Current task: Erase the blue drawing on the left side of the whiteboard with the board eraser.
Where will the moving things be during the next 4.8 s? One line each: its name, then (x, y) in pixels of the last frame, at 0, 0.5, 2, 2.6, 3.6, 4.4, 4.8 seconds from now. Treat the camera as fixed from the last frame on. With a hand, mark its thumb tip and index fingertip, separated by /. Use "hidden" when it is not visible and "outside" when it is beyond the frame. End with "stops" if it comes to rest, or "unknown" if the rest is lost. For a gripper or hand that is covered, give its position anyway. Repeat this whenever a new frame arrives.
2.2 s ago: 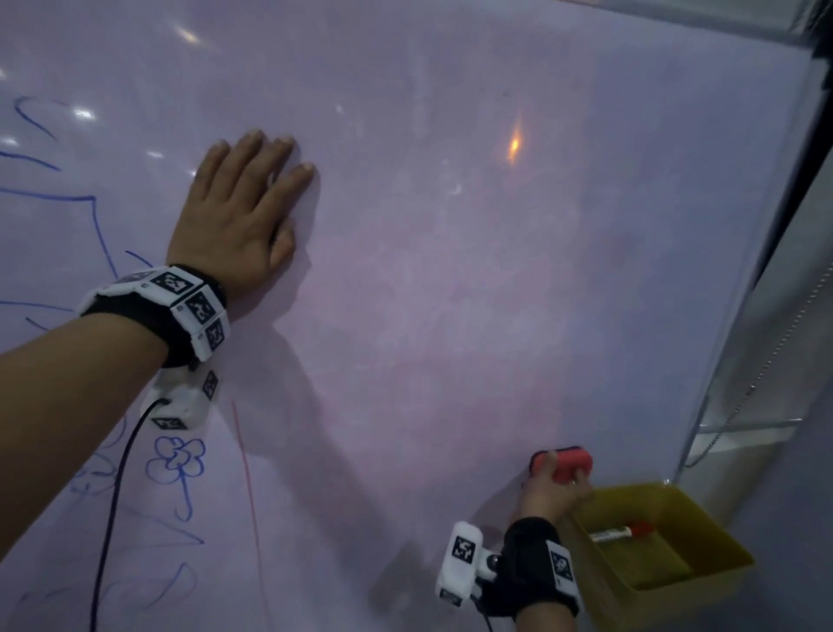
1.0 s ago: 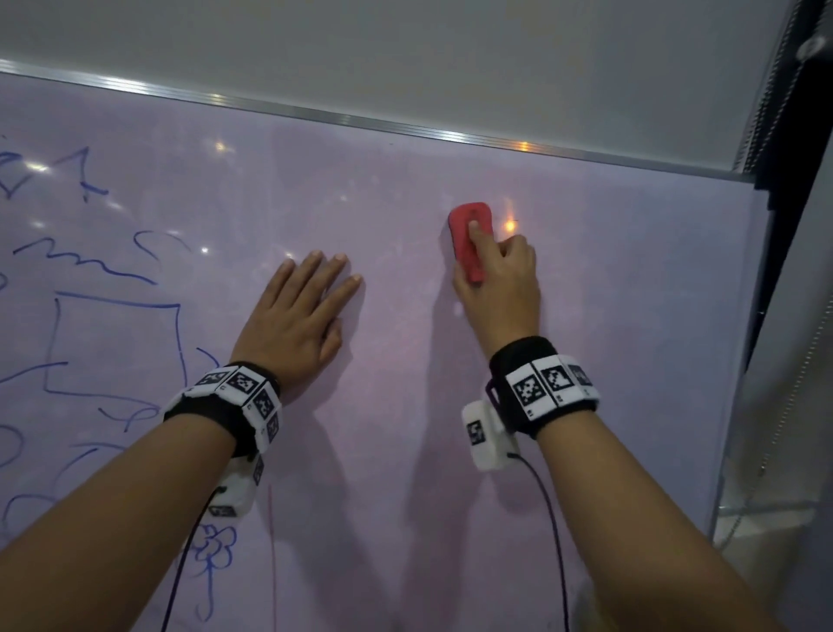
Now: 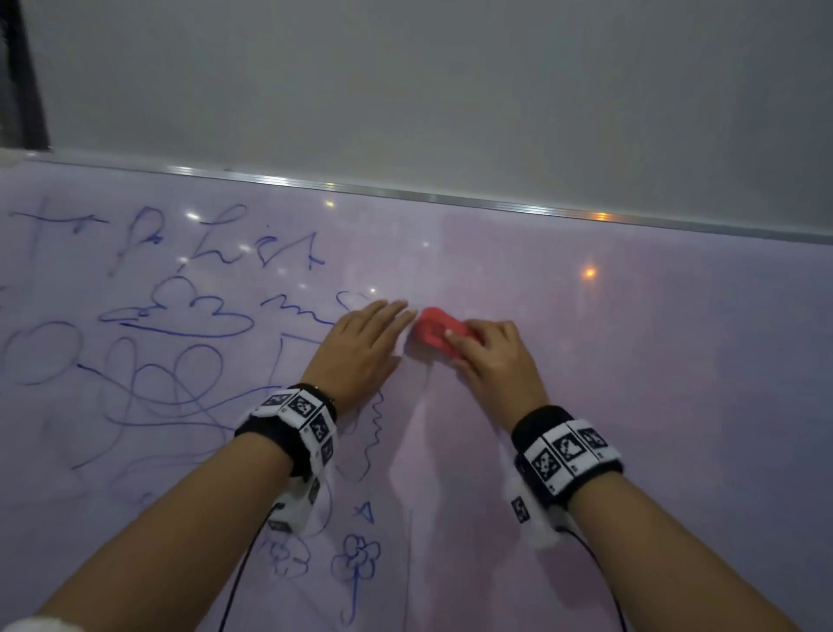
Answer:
red board eraser: (442, 332) (298, 269) (175, 210) (340, 252) (105, 233) (116, 239) (100, 204)
left hand: (398, 354)/(407, 309) (293, 290)/(289, 248) (188, 229)/(163, 192) (335, 268)/(328, 232) (112, 246)/(75, 218) (128, 253)/(87, 223) (117, 215)/(72, 187)
right hand: (459, 354)/(455, 333) (491, 357)/(516, 325) (393, 280)/(392, 247) (395, 279)/(395, 248) (395, 280)/(393, 248) (380, 268)/(392, 246) (382, 269)/(394, 247)

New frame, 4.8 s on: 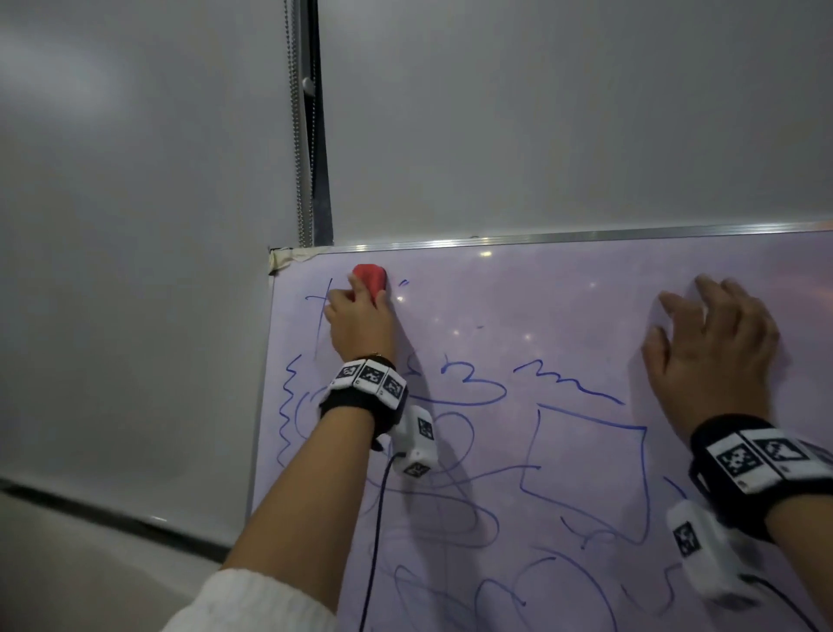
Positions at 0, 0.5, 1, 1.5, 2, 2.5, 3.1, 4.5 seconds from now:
red board eraser: (368, 283) (312, 287) (326, 296) (400, 336) (506, 355) (525, 349) (616, 423) (638, 488)
left hand: (381, 291)/(349, 271) (319, 296)/(292, 282) (331, 309)/(306, 290) (407, 358)/(390, 329) (505, 379)/(495, 344) (523, 370)/(517, 335) (602, 437)/(620, 397) (620, 493)/(647, 471)
right hand: (668, 325)/(681, 296) (667, 326)/(679, 297) (667, 325)/(677, 296) (668, 325)/(677, 296) (669, 326)/(679, 295) (677, 326)/(675, 295) (686, 328)/(671, 295) (690, 339)/(677, 302)

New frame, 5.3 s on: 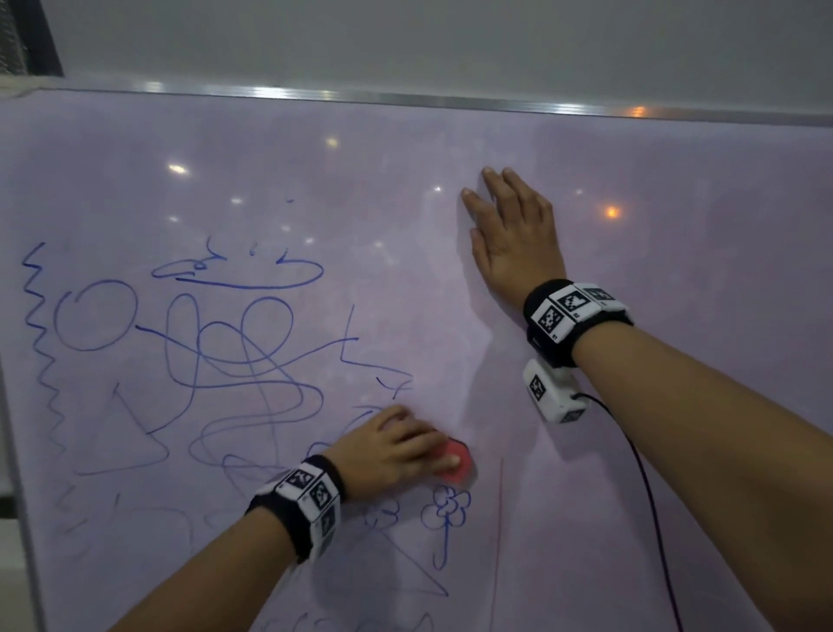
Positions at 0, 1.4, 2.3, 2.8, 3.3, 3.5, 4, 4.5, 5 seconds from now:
red board eraser: (446, 460) (365, 329) (306, 280) (271, 251) (226, 219) (156, 284) (29, 317) (23, 237) (53, 235)
left hand: (427, 449)/(457, 447) (365, 343)/(359, 312) unknown
right hand: (478, 224)/(474, 187) (388, 336)/(381, 329) unknown

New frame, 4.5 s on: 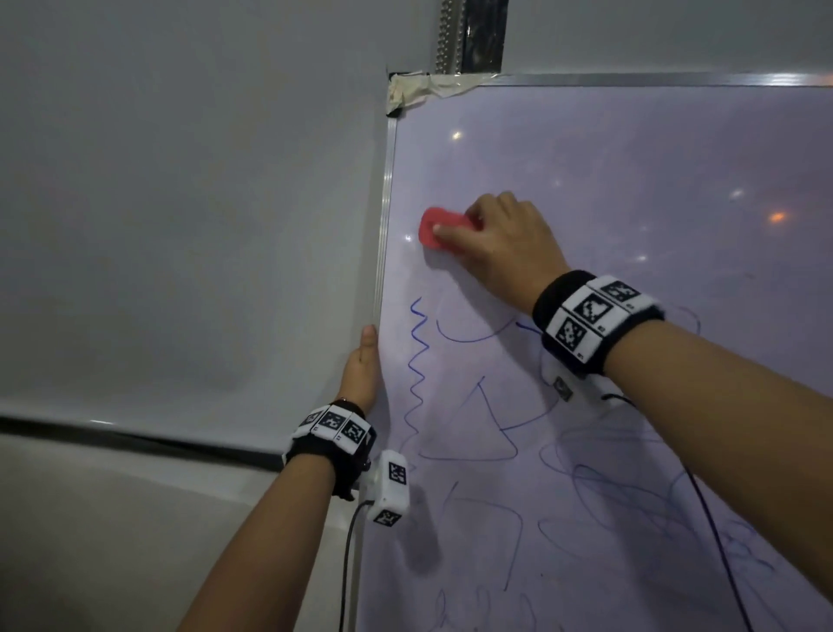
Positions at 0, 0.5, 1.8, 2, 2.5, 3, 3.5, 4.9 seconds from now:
red board eraser: (448, 229) (471, 228) (410, 390) (427, 347) (426, 354) (491, 295) (474, 332) (588, 302)
left hand: (368, 323)/(393, 335) (369, 323)/(392, 333) (364, 369)/(397, 373) (364, 370)/(391, 368) (363, 371)/(392, 371) (365, 372)/(389, 375) (362, 371)/(379, 374) (364, 374)/(377, 378)
right hand: (459, 247)/(445, 235) (478, 259)/(470, 235) (427, 397)/(407, 388) (447, 360)/(421, 350) (449, 368)/(422, 349) (504, 324)/(489, 291) (501, 338)/(474, 319) (585, 328)/(583, 291)

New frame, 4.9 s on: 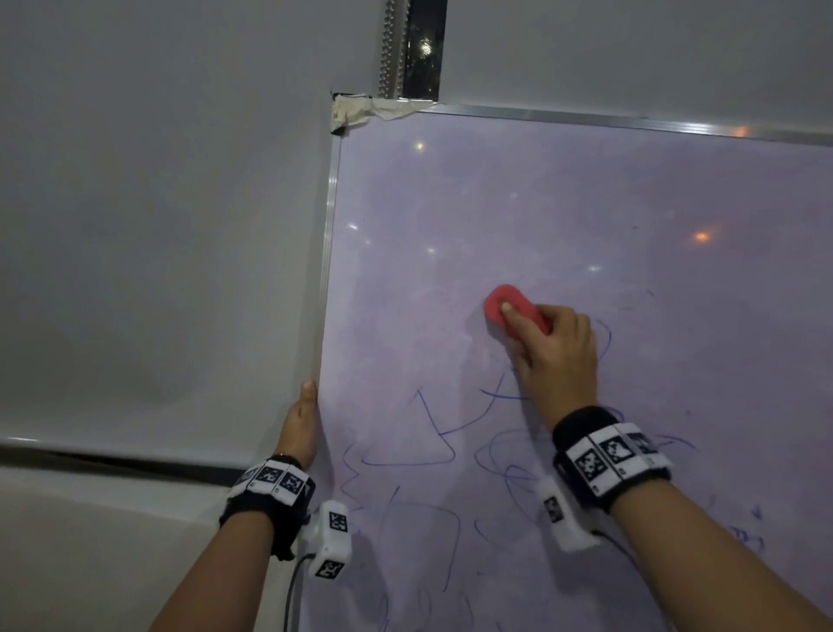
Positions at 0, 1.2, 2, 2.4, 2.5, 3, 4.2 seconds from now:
red board eraser: (514, 313) (694, 315) (535, 386) (445, 447) (455, 365) (438, 405) (377, 486)
left hand: (308, 382)/(324, 387) (304, 382)/(317, 392) (304, 382)/(316, 391) (305, 381)/(321, 390) (306, 383)/(322, 390) (308, 381)/(326, 389) (300, 422)/(334, 426)
right hand: (512, 337)/(509, 303) (683, 331)/(693, 312) (538, 407)/(528, 386) (457, 458)/(440, 446) (463, 389)/(450, 367) (448, 424)/(431, 398) (396, 500)/(368, 480)

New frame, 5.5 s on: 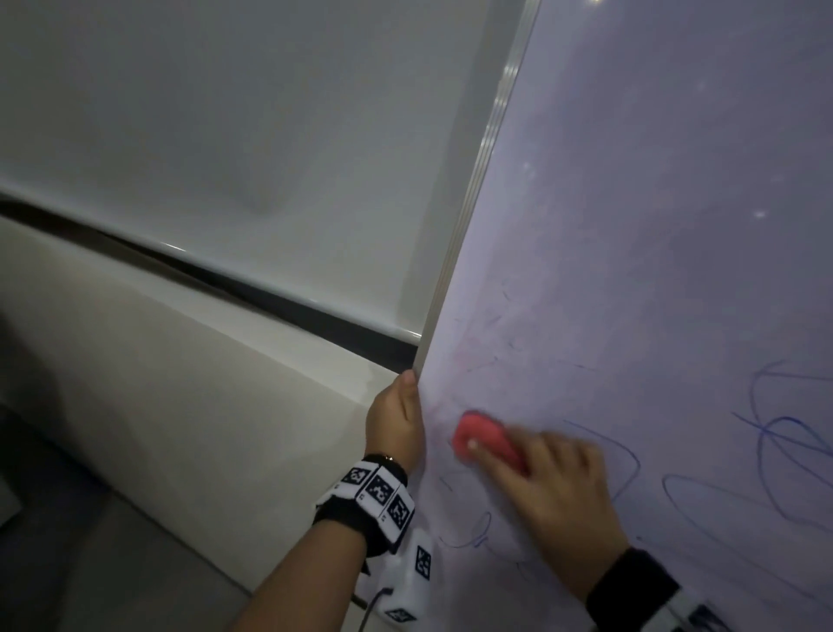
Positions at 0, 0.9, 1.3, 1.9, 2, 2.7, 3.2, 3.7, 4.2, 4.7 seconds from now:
red board eraser: (488, 442) (487, 392) (460, 453) (489, 517) (497, 448) (467, 519) (453, 477) (471, 584) (482, 573) (497, 582)
left hand: (405, 371)/(422, 400) (404, 372)/(418, 394) (406, 373)/(420, 394) (407, 375)/(415, 397) (405, 375)/(410, 399) (402, 402)/(398, 410) (403, 401)/(397, 413) (401, 404)/(398, 414) (403, 404)/(398, 415) (408, 349)/(425, 354)
right hand: (512, 471)/(478, 431) (498, 425)/(477, 387) (485, 471)/(455, 439) (516, 542)/(482, 512) (520, 486)/(492, 452) (493, 545)/(460, 516) (479, 511)/(447, 480) (487, 586)/(473, 588) (506, 593)/(478, 579) (523, 600)/(494, 583)

